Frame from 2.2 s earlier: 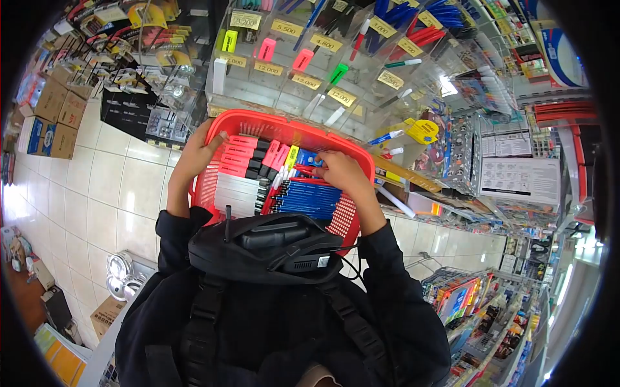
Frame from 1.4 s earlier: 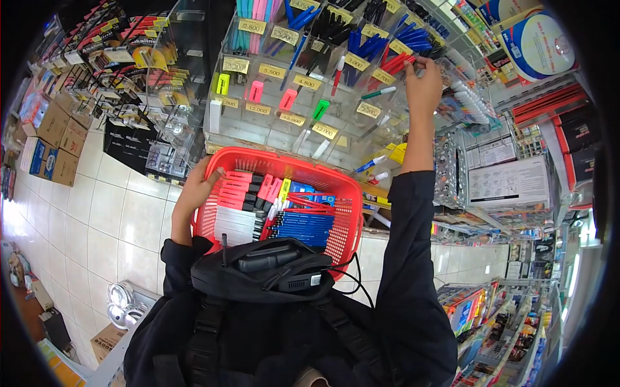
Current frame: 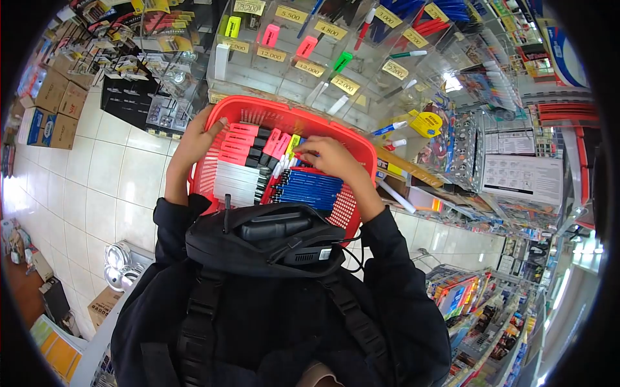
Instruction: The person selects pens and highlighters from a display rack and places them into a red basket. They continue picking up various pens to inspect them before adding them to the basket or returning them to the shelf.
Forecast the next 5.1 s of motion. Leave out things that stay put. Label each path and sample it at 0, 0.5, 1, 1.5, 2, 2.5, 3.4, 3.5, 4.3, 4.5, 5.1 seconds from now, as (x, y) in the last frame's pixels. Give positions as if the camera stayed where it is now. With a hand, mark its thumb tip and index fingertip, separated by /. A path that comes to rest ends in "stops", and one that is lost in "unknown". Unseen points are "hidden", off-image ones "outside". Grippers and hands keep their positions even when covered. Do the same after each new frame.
red pen: (308, 160) (309, 162) (310, 165) (323, 168) hidden hidden hidden hidden hidden hidden hidden
red pen: hidden hidden hidden hidden (433, 26) (434, 28) (468, 79) (446, 84) (310, 161) (312, 158) hidden
right hand: (304, 158)/(298, 152) (319, 164)/(316, 151) (315, 172)/(314, 159) (376, 103)/(371, 96) (437, 29)/(448, 27) (438, 34)/(454, 29) (515, 89)/(523, 72) (486, 82)/(495, 63) (320, 165)/(316, 159) (324, 156)/(318, 152) (394, 79)/(393, 71)

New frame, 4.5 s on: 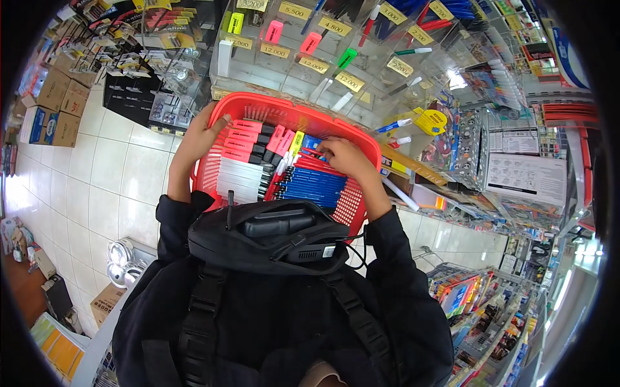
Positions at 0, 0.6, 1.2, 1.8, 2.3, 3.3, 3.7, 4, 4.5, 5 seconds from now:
red pen: hidden (439, 24) (437, 23) (459, 61) (317, 155) hidden hidden hidden hidden hidden
red pen: hidden hidden hidden hidden hidden (437, 27) (437, 26) (437, 26) (434, 18) (468, 28)
right hand: (328, 153)/(321, 149) (399, 76)/(398, 69) (435, 22)/(448, 20) (497, 86)/(504, 80) (316, 150)/(311, 141) (446, 35)/(454, 30) (434, 26)/(448, 24) (434, 27)/(452, 24) (431, 16)/(443, 13) (496, 33)/(508, 33)

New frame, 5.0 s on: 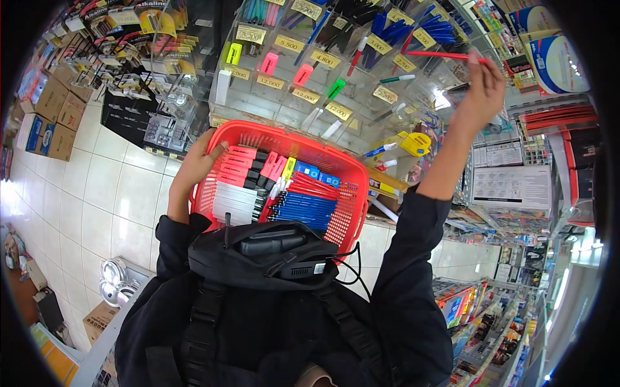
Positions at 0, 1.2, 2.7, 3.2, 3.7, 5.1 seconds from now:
red pen: (448, 55) (310, 175) hidden hidden hidden hidden
red pen: (407, 42) (407, 42) (367, 147) (309, 179) hidden hidden
right hand: (473, 57)/(485, 55) (317, 181)/(314, 172) (391, 138)/(391, 132) (315, 183)/(312, 176) (385, 119)/(381, 111) (425, 130)/(432, 109)

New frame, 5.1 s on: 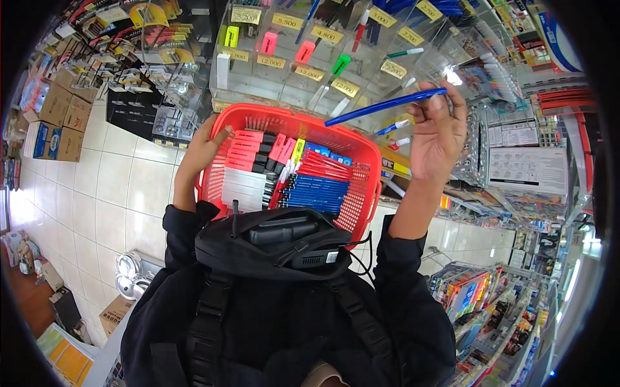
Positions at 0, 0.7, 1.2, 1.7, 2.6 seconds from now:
blue pen: (386, 104) (317, 157) (327, 162) stops
blue pen: hidden hidden hidden outside (345, 125)
right hand: (437, 102)/(444, 79) (324, 163)/(319, 153) (399, 38)/(398, 38) outside (329, 132)/(324, 116)

